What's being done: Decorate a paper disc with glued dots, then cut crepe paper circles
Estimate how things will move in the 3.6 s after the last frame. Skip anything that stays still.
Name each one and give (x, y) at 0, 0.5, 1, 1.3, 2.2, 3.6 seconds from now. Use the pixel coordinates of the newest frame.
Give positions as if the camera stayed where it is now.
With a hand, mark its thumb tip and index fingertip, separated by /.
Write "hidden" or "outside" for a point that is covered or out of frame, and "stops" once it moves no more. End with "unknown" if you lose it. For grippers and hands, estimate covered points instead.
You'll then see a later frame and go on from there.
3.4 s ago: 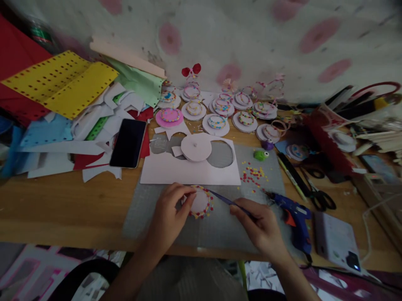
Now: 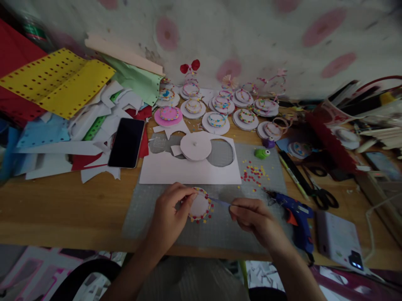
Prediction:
purple-blue tweezers: (231, 206) (231, 206) (231, 206) (231, 206) (232, 207) (282, 205)
left hand: (192, 194)/(199, 194) (193, 194)/(199, 195) (192, 194)/(198, 195) (193, 194)/(198, 195) (193, 194)/(199, 196) (158, 183)/(159, 179)
right hand: (230, 207)/(236, 222) (231, 205)/(237, 219) (230, 208)/(236, 223) (230, 207)/(236, 223) (229, 207)/(238, 223) (276, 204)/(274, 204)

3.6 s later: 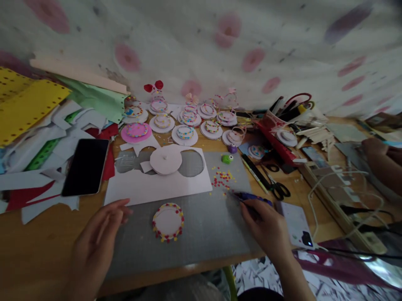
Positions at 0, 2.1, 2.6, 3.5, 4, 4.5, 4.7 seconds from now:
blue hot glue gun: (254, 200) (254, 200) (254, 200) (254, 200) (260, 208) (269, 202) (248, 205)
purple-blue tweezers: (247, 206) hidden hidden (171, 263) (158, 268) (159, 267) (161, 268)
tiny yellow paper dot: hidden (168, 231) (166, 227) (155, 219) (152, 221) (157, 219) (162, 218)
left hand: (122, 208)/(126, 204) (166, 238)/(177, 239) (161, 234)/(169, 246) (165, 231)/(170, 263) (156, 235)/(160, 268) (161, 233)/(160, 268) (164, 235)/(163, 271)

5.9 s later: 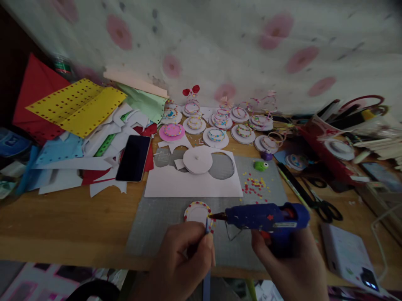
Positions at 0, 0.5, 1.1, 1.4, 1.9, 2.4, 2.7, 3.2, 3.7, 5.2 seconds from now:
blue hot glue gun: (269, 220) (270, 220) (270, 221) (272, 222) (276, 219) (293, 215) (289, 217) stops
purple-blue tweezers: (207, 258) (207, 258) (208, 258) (208, 258) (205, 257) (194, 252) (202, 248) (224, 242) (251, 216) (238, 223)
tiny yellow paper dot: (208, 216) (209, 217) (208, 216) (209, 218) (205, 215) (191, 209) (194, 206) (213, 217) (223, 202) (210, 209)
left hand: (208, 234)/(205, 268) (210, 235)/(205, 268) (209, 236)/(204, 270) (210, 236)/(208, 270) (206, 234)/(205, 272) (195, 223)/(197, 255) (201, 216)/(205, 245) (220, 226)/(231, 247) (182, 210)/(186, 206) (193, 210)/(197, 213)
right hand: (252, 227)/(266, 224) (255, 228)/(267, 227) (254, 227)/(268, 227) (255, 229)/(268, 228) (257, 225)/(270, 221) (276, 217)/(291, 225) (278, 226)/(280, 225) (232, 244)/(234, 267) (250, 213)/(256, 229) (234, 223)/(240, 238)

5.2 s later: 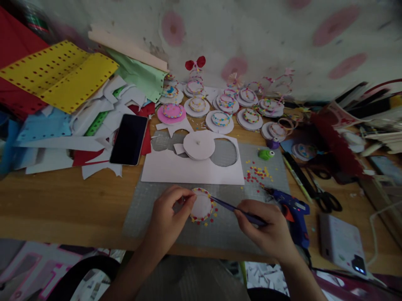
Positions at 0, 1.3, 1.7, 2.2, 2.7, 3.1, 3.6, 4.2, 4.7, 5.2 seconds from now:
purple-blue tweezers: (239, 212) (238, 212) (238, 212) (239, 209) (238, 211) (284, 195) (293, 203) (264, 213) (256, 210) (269, 215)
left hand: (192, 196)/(196, 199) (193, 196)/(197, 198) (194, 195)/(197, 197) (194, 195)/(197, 197) (194, 195)/(198, 198) (181, 190)/(190, 181) unknown
right hand: (234, 211)/(240, 226) (235, 210)/(241, 227) (234, 210)/(240, 226) (238, 208)/(245, 224) (235, 209)/(242, 225) (286, 204)/(279, 199) (295, 218)/(296, 213) (260, 214)/(258, 206) (254, 211)/(252, 204) (266, 214)/(263, 207)

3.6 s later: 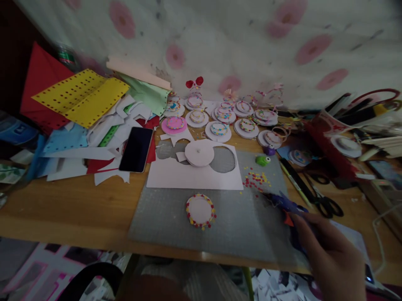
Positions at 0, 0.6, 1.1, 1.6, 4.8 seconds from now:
purple-blue tweezers: (290, 206) (264, 216) (256, 214) (268, 219) hidden
right hand: (292, 220)/(294, 216) (260, 218)/(258, 211) (253, 214)/(252, 209) (265, 217)/(263, 211) unknown

